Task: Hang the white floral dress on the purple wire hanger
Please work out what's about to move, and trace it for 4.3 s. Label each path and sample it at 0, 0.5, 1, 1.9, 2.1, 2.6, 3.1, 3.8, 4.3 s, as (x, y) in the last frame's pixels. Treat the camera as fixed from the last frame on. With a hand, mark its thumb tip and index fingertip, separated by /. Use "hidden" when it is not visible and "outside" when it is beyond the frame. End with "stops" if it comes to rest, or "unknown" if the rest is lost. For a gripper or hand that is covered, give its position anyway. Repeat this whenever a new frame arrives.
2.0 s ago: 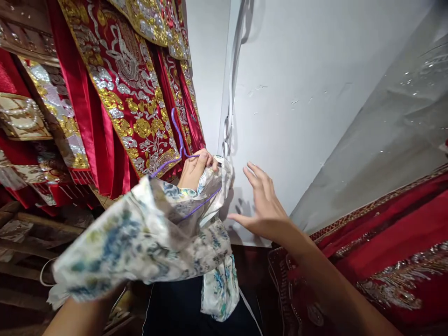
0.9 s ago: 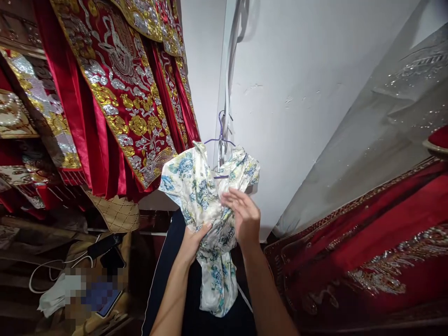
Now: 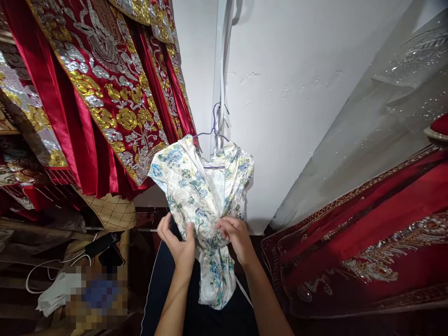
white floral dress: (206, 215) (219, 209) (218, 211) (215, 214) (222, 214) (216, 246) (210, 232) (213, 224) (210, 220)
purple wire hanger: (214, 147) (214, 147) (214, 147) (214, 147) (214, 147) (214, 147) (214, 147) (222, 148) (224, 151)
left hand: (192, 222)/(172, 212) (215, 230)/(214, 237) (214, 151)/(218, 142) (162, 170)/(175, 173) (190, 202)/(190, 200) (217, 202)/(229, 196) (184, 204)/(174, 207) (166, 188)/(165, 196) (185, 154)/(188, 151)
right hand: (219, 220)/(217, 231) (219, 160)/(217, 167) (219, 151)/(218, 161) (223, 205)/(223, 214) (217, 219)/(220, 233) (213, 218)/(210, 214) (225, 176)/(217, 165) (237, 174)/(229, 170) (232, 179)/(221, 171)

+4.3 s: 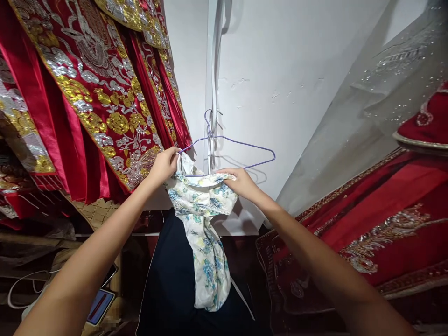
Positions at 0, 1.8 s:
white floral dress: (204, 222) (205, 210)
purple wire hanger: (217, 153) (212, 146)
left hand: (179, 156)/(183, 154) (162, 176)/(163, 174)
right hand: (225, 180)/(215, 173) (281, 146)/(255, 143)

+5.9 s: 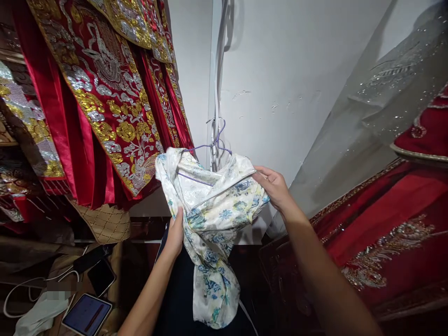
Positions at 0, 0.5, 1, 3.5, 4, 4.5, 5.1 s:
white floral dress: (209, 222) (207, 221) (212, 224) (212, 218) (218, 239) (219, 257) (223, 239)
left hand: (181, 207)/(181, 203) (167, 216)/(173, 212) (195, 234)/(195, 229) (156, 154)/(158, 162) (192, 208)/(195, 213) (222, 205)/(223, 188) (196, 209)/(192, 217)
right hand: (253, 175)/(249, 168) (257, 177)/(243, 180) (246, 215)/(242, 213) (224, 202)/(222, 210) (231, 216)/(226, 229) (219, 224)/(218, 220) (252, 171)/(256, 168)

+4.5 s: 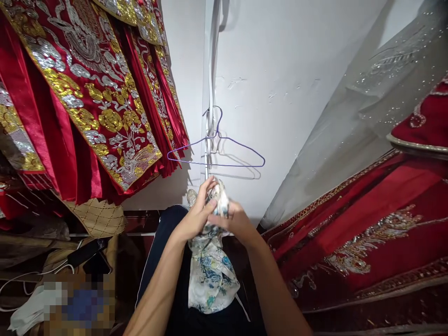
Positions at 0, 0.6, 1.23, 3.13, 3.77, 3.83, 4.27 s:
white floral dress: (211, 250) (216, 232) (212, 225) (225, 206) (180, 237) (178, 237) (200, 205)
purple wire hanger: (217, 151) (217, 151) (228, 150) (230, 131) (182, 175) (180, 173) (210, 140)
left hand: (214, 199)/(217, 181) (190, 203)/(185, 211) (167, 182)/(171, 185) (205, 140)/(201, 125) (185, 137)/(176, 162) (178, 134)/(177, 158) unknown
right hand: (211, 218)/(211, 213) (247, 163)/(251, 161) (250, 177)/(248, 179) (276, 182)/(277, 171) (219, 178)/(221, 148) (213, 172)/(213, 147) (239, 156)/(244, 135)

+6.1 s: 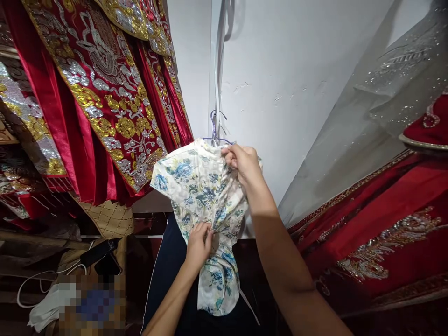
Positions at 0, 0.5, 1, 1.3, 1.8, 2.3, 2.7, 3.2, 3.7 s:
white floral dress: (209, 210) (215, 216) (217, 216) (221, 228) (222, 235) (216, 225) (217, 221) (219, 213) (215, 208)
purple wire hanger: (214, 143) (214, 143) (214, 143) (214, 143) (214, 143) (221, 153) (216, 153) (212, 150) (211, 146)
left hand: (213, 231)/(215, 234) (214, 152)/(215, 154) (171, 187)/(179, 194) (211, 187)/(214, 191) (212, 221)/(207, 226) (171, 186)/(171, 187) (177, 165)/(188, 155) (172, 153)/(171, 142) (179, 152)/(178, 154)
right hand: (226, 152)/(221, 157) (219, 166)/(218, 174) (217, 218)/(218, 229) (232, 207)/(227, 213) (235, 179)/(227, 169) (243, 175)/(237, 175) (247, 172)/(258, 147) (261, 156)/(256, 160) (251, 177)/(245, 176)

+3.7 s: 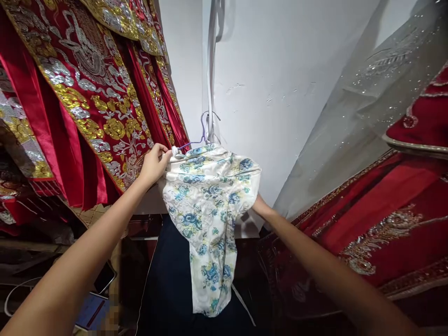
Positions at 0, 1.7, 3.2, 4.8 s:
white floral dress: (209, 210) (212, 204) (207, 220) (218, 218)
purple wire hanger: (205, 147) (225, 137) (214, 155) (214, 155)
left hand: (172, 154)/(171, 156) (172, 178)/(191, 180) (193, 224)/(193, 218) (215, 201)/(215, 193)
right hand: (244, 178)/(239, 177) (280, 155)/(272, 156) (257, 218)/(254, 217) (217, 158)/(214, 170)

